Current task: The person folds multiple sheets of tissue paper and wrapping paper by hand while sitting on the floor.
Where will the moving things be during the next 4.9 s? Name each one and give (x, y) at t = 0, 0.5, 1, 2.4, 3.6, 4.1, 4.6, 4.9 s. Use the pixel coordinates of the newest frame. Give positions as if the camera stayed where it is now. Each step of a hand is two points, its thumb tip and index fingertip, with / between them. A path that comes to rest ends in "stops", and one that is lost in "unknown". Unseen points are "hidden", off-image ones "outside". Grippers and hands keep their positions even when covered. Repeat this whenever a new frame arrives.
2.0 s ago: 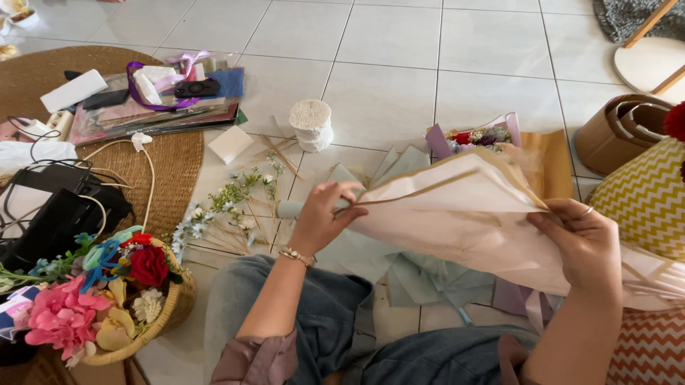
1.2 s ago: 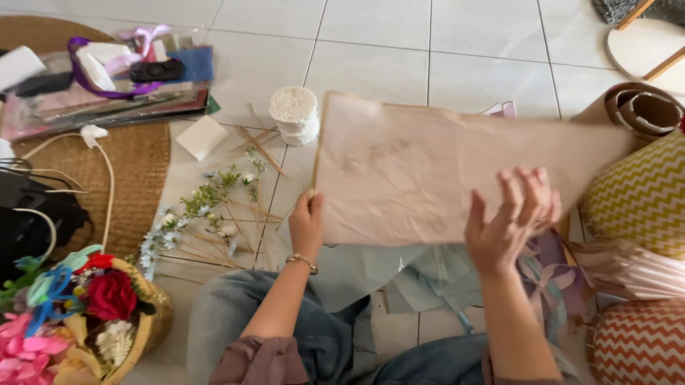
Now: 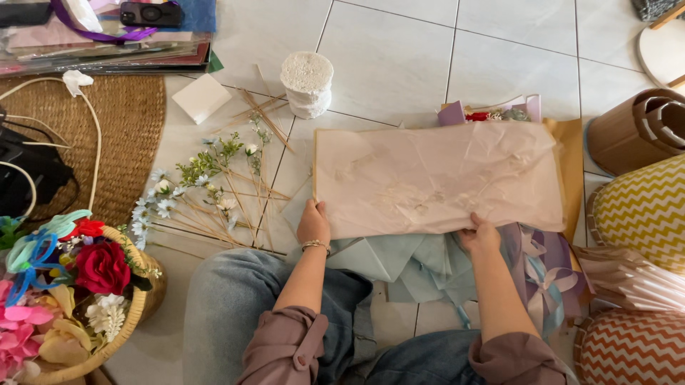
pink wrapping paper with gold border: (437, 180) (435, 182) (433, 180) (422, 185) (406, 188) stops
left hand: (324, 208)/(321, 214) (323, 206)/(318, 218) (319, 201)/(316, 216) (308, 196)/(302, 209) (428, 243)/(429, 211) (430, 245)/(428, 211) (429, 243)/(423, 209) (434, 243)/(424, 205)
right hand: (473, 211)/(478, 221) (473, 226)/(480, 234) (515, 218)/(516, 226) (552, 242)/(538, 248) (515, 218)/(530, 210) (527, 207)/(530, 213) (513, 259)/(518, 258) (527, 233)/(543, 237)

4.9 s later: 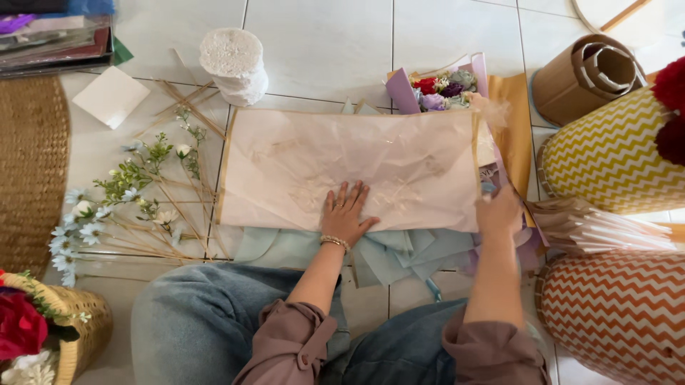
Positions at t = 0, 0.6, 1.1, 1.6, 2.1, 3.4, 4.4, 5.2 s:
left hand: (387, 223)/(373, 185) (387, 223)/(373, 185) (390, 222)/(374, 185) (369, 214)/(372, 187) (283, 212)/(259, 191) (353, 235)/(350, 207) stops
right hand: (476, 198)/(491, 199) (366, 182)/(375, 155) (374, 157)/(389, 132) (368, 217)/(377, 194) (364, 215)/(374, 192) (447, 216)/(454, 225) (477, 220)/(483, 212) (472, 232)/(473, 216)

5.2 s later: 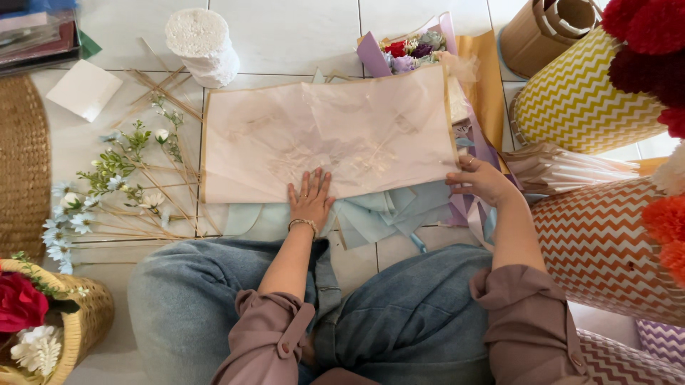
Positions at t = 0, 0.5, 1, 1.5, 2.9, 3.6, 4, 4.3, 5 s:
pink wrapping paper with gold border: (327, 137) (329, 136) (329, 137) (328, 136) (337, 123) (367, 128) (417, 136) (430, 139) (456, 123)
light blue folded wrapping sheet: (257, 218) (257, 218) (257, 218) (257, 218) (257, 218) (257, 218) (247, 176) (241, 167) (215, 158)
left hand: (336, 201)/(332, 178) (335, 202)/(331, 178) (336, 201)/(331, 178) (336, 200)/(332, 177) (343, 199)/(329, 161) (378, 218)/(378, 186) (315, 184)/(313, 157) (235, 156)/(260, 134) (218, 198)/(197, 194)
right hand: (446, 183)/(447, 169) (444, 195)/(433, 179) (480, 177)/(470, 177) (381, 195)/(389, 211) (449, 146)/(464, 146) (487, 139)/(499, 138) (564, 153)/(579, 142) (555, 155)/(565, 148) (574, 168)/(594, 164)

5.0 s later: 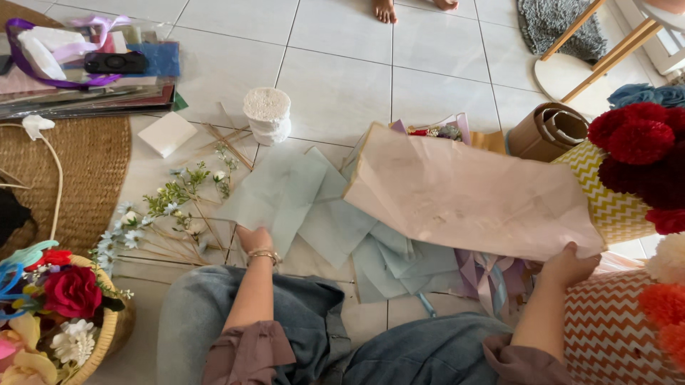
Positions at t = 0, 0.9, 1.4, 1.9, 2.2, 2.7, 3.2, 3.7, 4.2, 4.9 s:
pink wrapping paper with gold border: (471, 198) (460, 210) (412, 210) (366, 211) (365, 216) (360, 216) (339, 193) (357, 196) (343, 195) (371, 212)
light blue folded wrapping sheet: (273, 195) (247, 178) stops
left hand: (260, 231)/(243, 225) (340, 239)/(339, 234) (340, 245)/(333, 243) (333, 246)/(324, 235) (318, 240)/(301, 220) (316, 221)/(319, 227) (300, 210)/(298, 203) (305, 213)/(301, 207) (296, 205)/(294, 198) (317, 212)/(317, 204)
right hand: (577, 248)/(595, 247) (576, 226)/(601, 227) (465, 223)/(472, 221) (348, 265)/(350, 254) (342, 268)/(343, 261) (339, 273)/(340, 265) (404, 258)/(426, 204) (433, 216)/(439, 215) (417, 243)/(419, 220) (419, 215)/(424, 209)

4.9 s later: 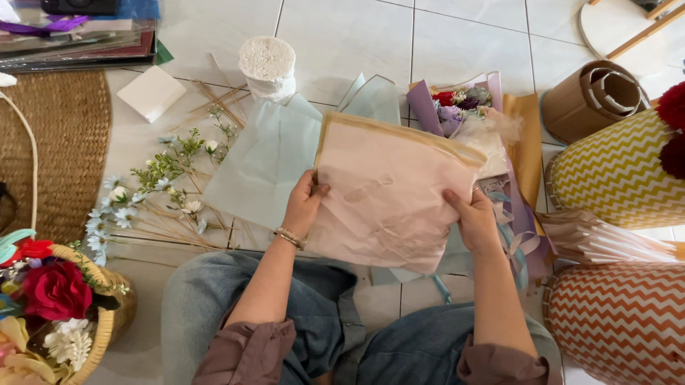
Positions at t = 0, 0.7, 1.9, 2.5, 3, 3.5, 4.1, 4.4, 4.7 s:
pink wrapping paper with gold border: (391, 192) (387, 194) (375, 163) (383, 175) (388, 158) (374, 164) (381, 184) (392, 182) (388, 190)
left hand: (329, 191)/(329, 181) (325, 187)/(324, 174) (313, 191)/(313, 206) (339, 209)/(321, 190) (331, 189)/(315, 170) (315, 175)/(306, 174) (310, 180)/(314, 186) (316, 180)/(318, 184) (320, 179)/(317, 172)
right hand: (446, 197)/(452, 190) (446, 223)/(478, 239) (421, 208)/(420, 214) (425, 233)/(434, 223) (425, 216)/(433, 209) (433, 200)/(440, 206) (443, 202)/(449, 189) (447, 209)/(455, 185) (437, 208)/(444, 191)

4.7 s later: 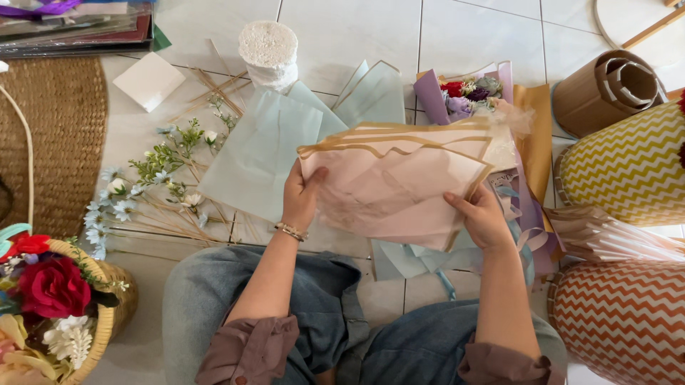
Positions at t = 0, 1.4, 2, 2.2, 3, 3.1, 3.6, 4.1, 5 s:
pink wrapping paper with gold border: (394, 184) (366, 200) (368, 229) (386, 259) (429, 294) (443, 307) (396, 247) (417, 202) (354, 199)
left hand: (325, 172)/(321, 164) (274, 160)/(282, 178) (378, 235)/(345, 166) (381, 270)/(346, 188) (308, 303)/(300, 290) (307, 298)/(299, 290) (293, 262)/(285, 246) (288, 218)/(270, 203) (316, 217)/(293, 210)
right hand: (444, 203)/(451, 185) (413, 223)/(419, 212) (442, 262)/(444, 270) (477, 291)/(463, 300) (551, 311)/(564, 282) (609, 357)/(612, 258) (473, 269)/(470, 221) (487, 253)/(492, 250) (366, 254)/(351, 226)

